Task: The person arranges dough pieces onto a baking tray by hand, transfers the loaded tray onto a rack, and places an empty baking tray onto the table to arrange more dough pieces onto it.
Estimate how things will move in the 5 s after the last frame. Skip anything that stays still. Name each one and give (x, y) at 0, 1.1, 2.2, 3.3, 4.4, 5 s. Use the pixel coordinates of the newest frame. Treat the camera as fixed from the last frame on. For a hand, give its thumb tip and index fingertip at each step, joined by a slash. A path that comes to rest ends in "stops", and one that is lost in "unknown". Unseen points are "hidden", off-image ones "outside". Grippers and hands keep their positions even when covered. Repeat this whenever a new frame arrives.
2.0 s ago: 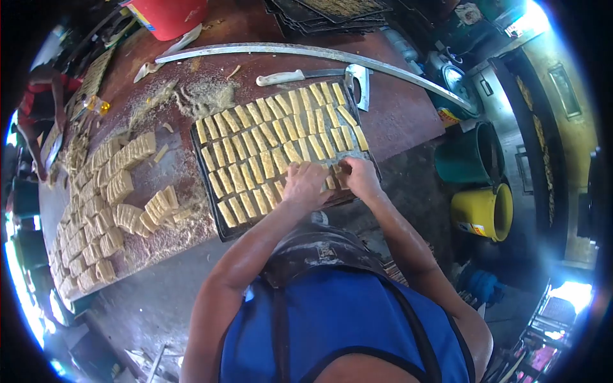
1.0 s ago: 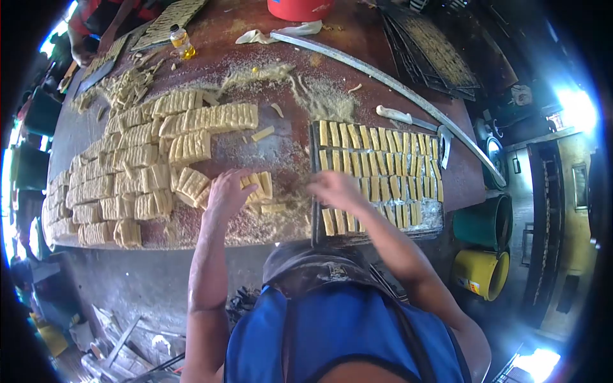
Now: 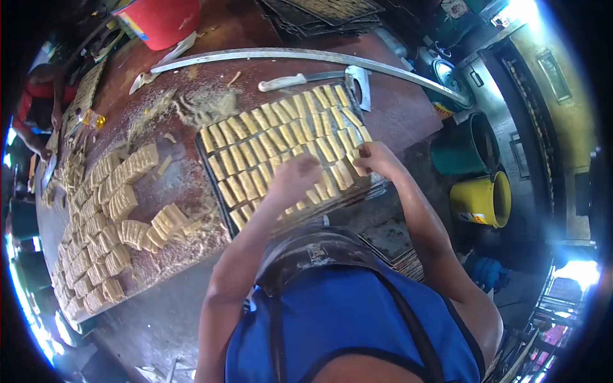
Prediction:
dark metal baking tray: (285, 155) (285, 155) (295, 157) (390, 218) (448, 336) (461, 312)
small bunch of dough strips: (356, 160) (338, 175) (360, 166) hidden hidden hidden
left hand: (318, 171)/(315, 163) (331, 188)/(327, 171) (215, 191)/(208, 189) (318, 145)/(321, 143) (466, 302)/(457, 294) (465, 319)/(462, 311)
right hand: (352, 163)/(352, 158) (345, 172)/(351, 165) (387, 163)/(386, 163) (434, 317)/(428, 305) (419, 380)/(424, 378) (377, 382)/(383, 375)

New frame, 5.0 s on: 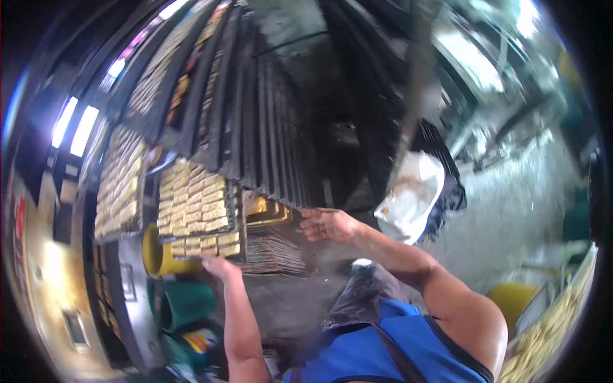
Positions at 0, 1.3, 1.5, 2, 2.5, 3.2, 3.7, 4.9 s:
left hand: (201, 252)/(205, 247) outside outside outside outside outside outside outside
right hand: (314, 217)/(305, 216) outside outside outside outside outside outside outside

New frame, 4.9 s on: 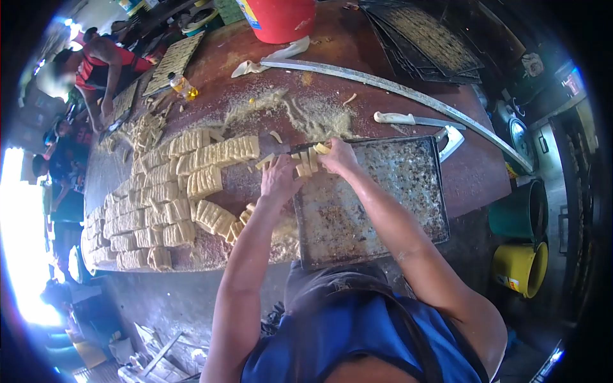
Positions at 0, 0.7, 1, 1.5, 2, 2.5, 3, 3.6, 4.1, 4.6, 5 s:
small bunch of dough strips: (322, 149) (340, 150) (348, 147) (360, 148) (360, 152) (368, 152) (370, 153) (380, 147) (388, 149) stops
small bunch of dough strips: (292, 167) (311, 160) (316, 159) (306, 159) (307, 163) (312, 162) stops
left hand: (303, 181)/(300, 163) (318, 173)/(314, 156) (329, 175)/(328, 161) (337, 175)/(338, 157) (351, 171)/(347, 155) (358, 172)/(356, 156) (294, 163)/(290, 157) (378, 168)/(375, 155) (382, 166)/(381, 150) (283, 179)/(281, 169) (297, 177)/(294, 161)
right hand: (319, 159)/(327, 148) (335, 156)/(340, 142) (347, 150)/(349, 140) (358, 156)/(362, 149) (354, 148)/(361, 148) (368, 152)/(373, 147) (366, 182)/(374, 170) (383, 156)/(387, 148) (390, 147)/(391, 140) (390, 152)/(396, 147) (389, 152)/(395, 151)

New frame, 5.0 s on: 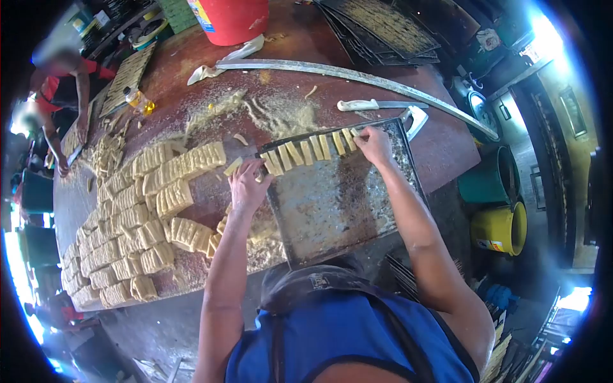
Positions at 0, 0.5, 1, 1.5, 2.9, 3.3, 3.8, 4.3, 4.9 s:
small bunch of dough strips: (238, 213) (238, 213) (230, 217) (233, 210) (387, 123) (401, 122) (414, 123) (385, 139) (390, 129)
small bunch of dough strips: hidden (230, 227) (220, 234) (225, 236) (362, 134) (361, 141) (333, 144) (307, 165) (277, 191)
left hand: (270, 177)/(263, 161) (228, 188)/(214, 173) (225, 242)/(214, 224) (228, 248)/(217, 226) (367, 127)/(361, 132) (366, 148)/(362, 136) (338, 143)/(333, 134) (245, 207)/(242, 197) (282, 205)/(276, 188)
right hand: (358, 139)/(363, 137) (345, 141)/(349, 137) (227, 222)/(239, 209) (229, 224)/(236, 211) (382, 133)/(388, 126) (394, 130)/(394, 124) (405, 128)/(402, 127) (291, 189)/(294, 187) (393, 128)/(395, 127)

